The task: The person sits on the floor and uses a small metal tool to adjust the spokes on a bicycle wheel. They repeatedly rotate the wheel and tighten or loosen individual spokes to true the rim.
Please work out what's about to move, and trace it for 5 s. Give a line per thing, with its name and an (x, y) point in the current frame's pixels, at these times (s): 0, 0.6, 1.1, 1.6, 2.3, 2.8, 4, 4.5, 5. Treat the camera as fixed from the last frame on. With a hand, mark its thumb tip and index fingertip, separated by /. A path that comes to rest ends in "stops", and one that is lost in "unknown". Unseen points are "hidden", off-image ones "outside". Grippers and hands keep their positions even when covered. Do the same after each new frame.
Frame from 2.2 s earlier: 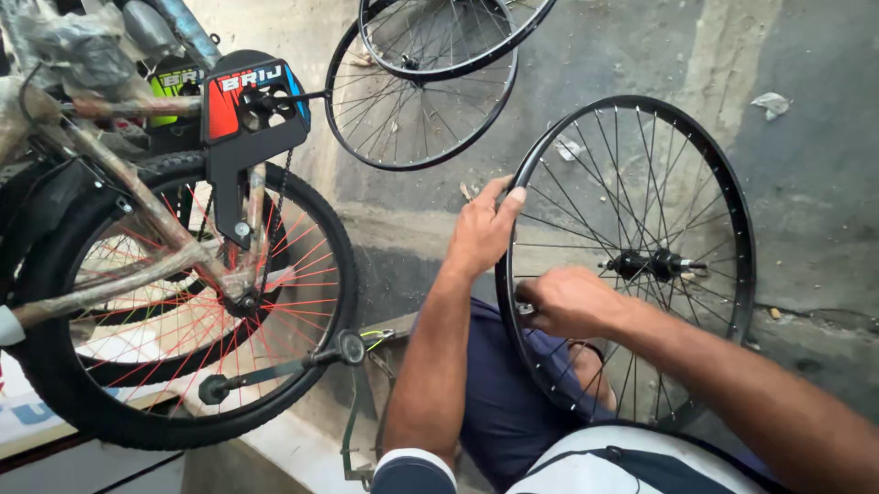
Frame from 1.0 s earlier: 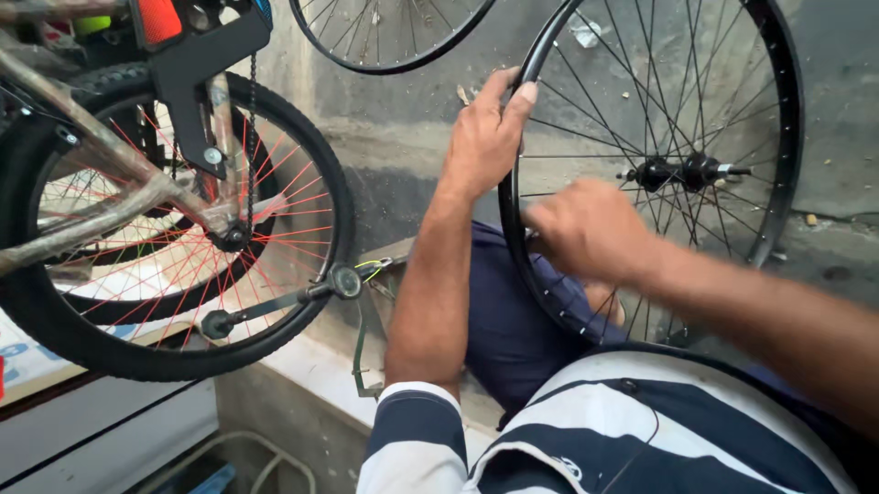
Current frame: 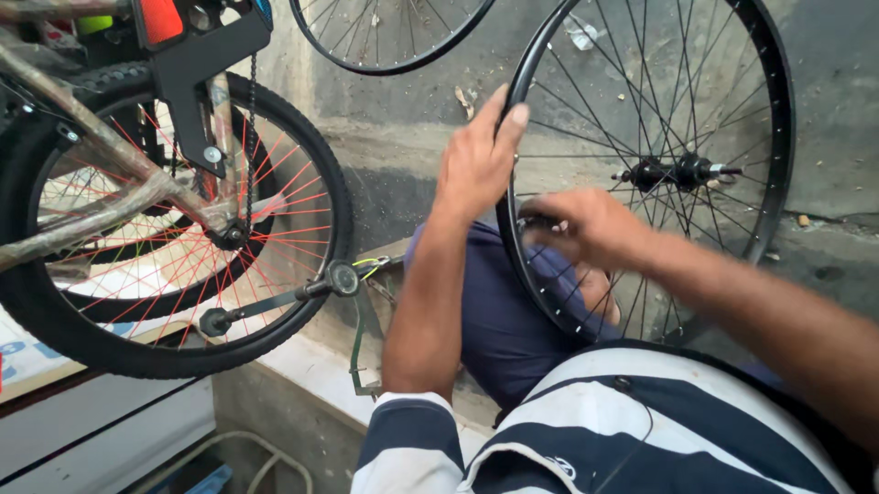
small round metal spoke wrench: (538, 222) (540, 212) (516, 231) (519, 230) (525, 237) hidden (524, 236) (544, 222) (526, 235)
left hand: (522, 111)/(505, 87) (504, 78)/(497, 54) (507, 84)/(501, 62) (514, 84)/(502, 62) (520, 87)/(507, 68) (521, 83)/(507, 61) (528, 81)/(512, 58) (511, 163)/(484, 129) (518, 89)/(514, 66)
right hand: (533, 244)/(527, 216) (551, 228)/(546, 209) (522, 253)/(505, 216) (529, 246)/(516, 221) (534, 236)/(521, 211) (528, 244)/(532, 239) (528, 255)/(514, 236) (544, 223)/(532, 208) (533, 250)/(528, 232)

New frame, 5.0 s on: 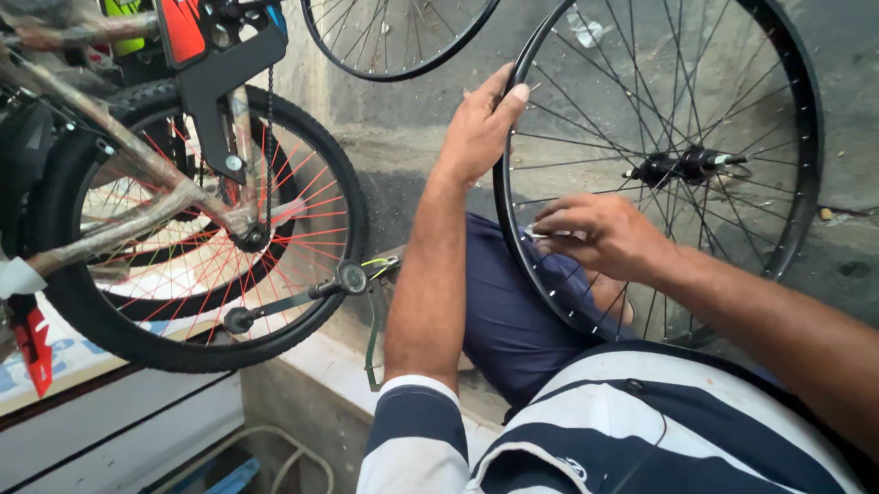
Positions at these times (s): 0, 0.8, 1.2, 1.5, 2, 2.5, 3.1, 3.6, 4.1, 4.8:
left hand: (524, 90)/(521, 67) (526, 85)/(517, 69) (532, 77)/(521, 59) (527, 91)/(521, 76) (531, 88)/(524, 68) (528, 150)/(498, 118) (520, 98)/(514, 72) (523, 92)/(517, 71) (530, 87)/(521, 68) (540, 84)/(526, 67)
right hand: (543, 250)/(538, 231) (541, 240)/(520, 212) (546, 254)/(541, 229) (550, 244)/(533, 221) (545, 255)/(547, 227) (556, 247)/(545, 225) (545, 243)/(535, 230) (541, 252)/(522, 224) (547, 245)/(536, 226) (559, 250)/(552, 228)

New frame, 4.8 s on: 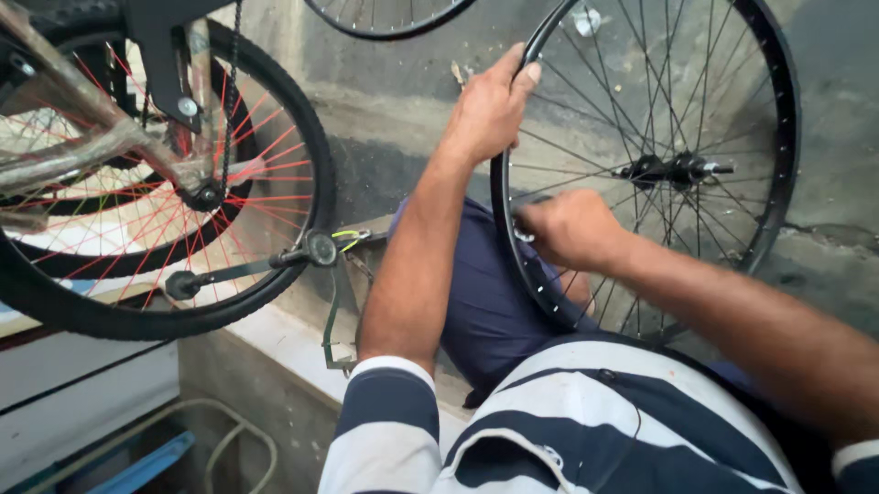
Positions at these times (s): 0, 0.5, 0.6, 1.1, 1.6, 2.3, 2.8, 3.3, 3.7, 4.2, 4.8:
black spoked bicycle wheel: (650, 166) (649, 166) (649, 165) (655, 162) (636, 158) (638, 164) (638, 161) (640, 162) (649, 157) (632, 161) (635, 163)
small round metal spoke wrench: (523, 233) (527, 228) (528, 227) (534, 223) (540, 218) (512, 227) (516, 228) (516, 225) (537, 209) (508, 214) (509, 220)
left hand: (535, 68)/(521, 47) (535, 72)/(525, 51) (540, 67)/(529, 48) (525, 123)/(502, 98) (511, 69)/(506, 49) (520, 71)/(509, 51) (521, 72)/(512, 50) (521, 64)/(514, 46) (514, 140)/(488, 101) (514, 69)/(504, 45) (521, 63)/(509, 36)
right hand: (532, 240)/(528, 217) (530, 253)/(529, 235) (542, 252)/(533, 224) (541, 250)/(529, 223) (545, 235)/(538, 212) (530, 250)/(523, 233) (530, 242)/(525, 227) (511, 246)/(501, 226) (537, 205)/(529, 201) (510, 222)/(502, 206) (522, 241)/(518, 216)

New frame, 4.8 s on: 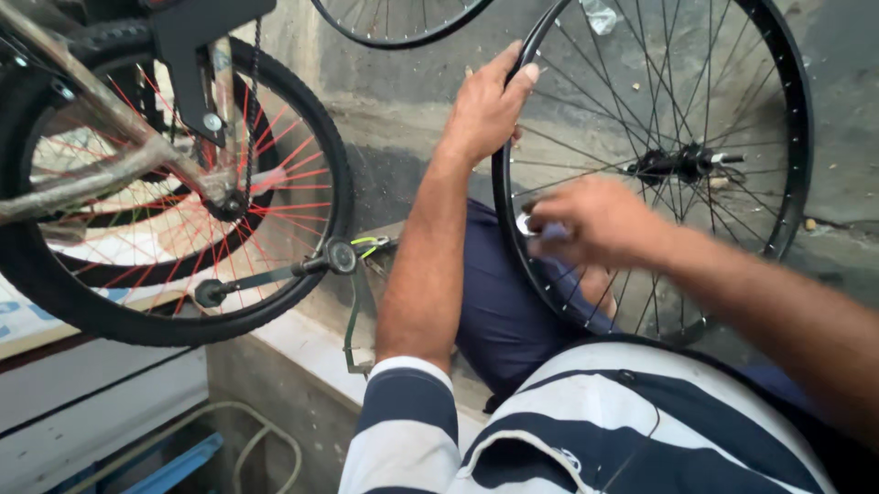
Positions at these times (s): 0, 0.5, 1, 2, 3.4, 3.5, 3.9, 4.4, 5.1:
small round metal spoke wrench: (526, 224) (531, 232) (531, 223) (529, 231) (566, 215) (565, 226) (530, 218) (530, 222) (531, 227)
left hand: (535, 65)/(523, 39) (538, 67)/(527, 41) (537, 70)/(524, 50) (526, 73)/(515, 46) (520, 106)/(489, 73) (510, 88)/(495, 61) (523, 74)/(511, 47) (527, 60)/(519, 35) (538, 59)/(524, 37)
right hand: (540, 245)/(535, 220) (545, 245)/(551, 224) (540, 237)/(535, 209) (530, 228)/(518, 209) (570, 242)/(562, 204) (565, 241)/(561, 211) (538, 241)/(528, 219) (524, 245)/(524, 236) (547, 240)/(543, 222)

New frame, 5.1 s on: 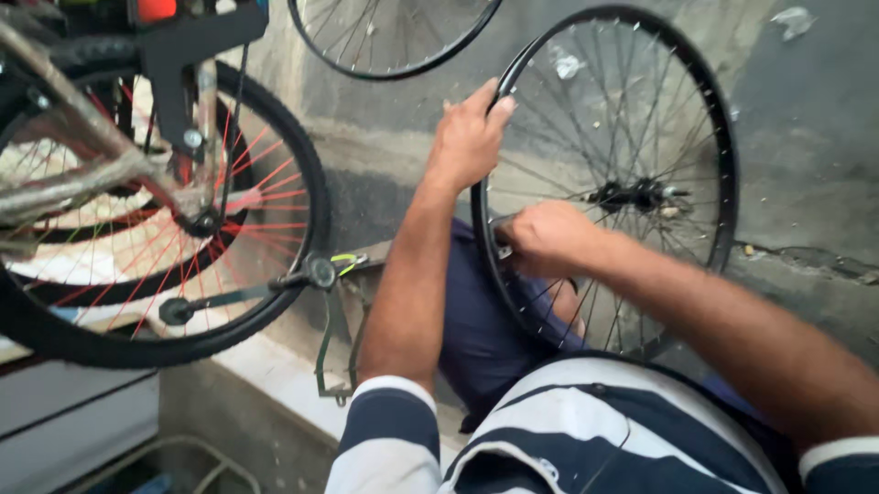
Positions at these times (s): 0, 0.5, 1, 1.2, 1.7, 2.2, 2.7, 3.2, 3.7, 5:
black spoked bicycle wheel: (608, 191) (612, 192) (603, 186) (611, 188) (618, 185) (700, 144) (738, 125) outside (780, 76) (709, 125)
small round metal spoke wrench: (504, 251) (511, 251) (536, 196) (551, 204) (588, 224) (607, 221) (626, 218) (644, 216) stops
left hand: (510, 99)/(496, 80) (518, 97)/(501, 77) (496, 127)/(480, 100) (507, 111)/(492, 83) (522, 109)/(514, 85) (800, 52)/outside (707, 79)/(682, 75) outside (715, 5)/(699, 40) (683, 56)/(637, 77)
right hand: (519, 264)/(515, 248) (510, 268)/(505, 243) (542, 210)/(539, 200) (536, 245)/(534, 235) (561, 224)/(564, 214) (745, 122)/(731, 119) (755, 85)/(740, 99) outside outside/(837, 42) (737, 95)/(730, 103)

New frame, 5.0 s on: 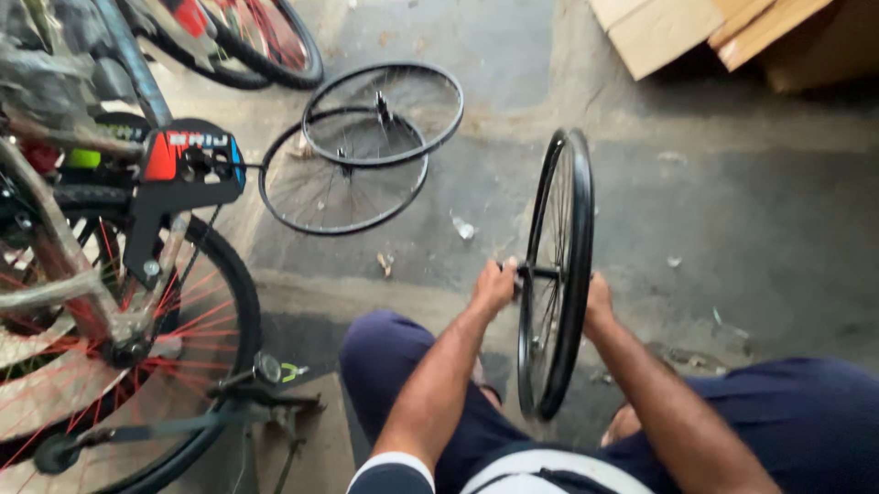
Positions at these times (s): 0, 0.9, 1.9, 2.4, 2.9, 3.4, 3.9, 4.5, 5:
black spoked bicycle wheel: (555, 274) (669, 227) hidden hidden hidden hidden hidden hidden hidden
small round metal spoke wrench: (533, 343) (533, 343) (533, 343) (533, 343) (533, 343) (537, 330) (540, 318) (553, 233) (514, 256)
black spoked bicycle wheel: (383, 114) (383, 114) (383, 114) (382, 123) (382, 131) (381, 139) (412, 125) (506, 305) (501, 311)
left hand: (528, 234)/(507, 248) (582, 331)/(535, 273) (490, 276)/(469, 247) (432, 222)/(393, 217) unknown
right hand: (564, 256)/(562, 261) (615, 232)/(582, 229) outside unknown

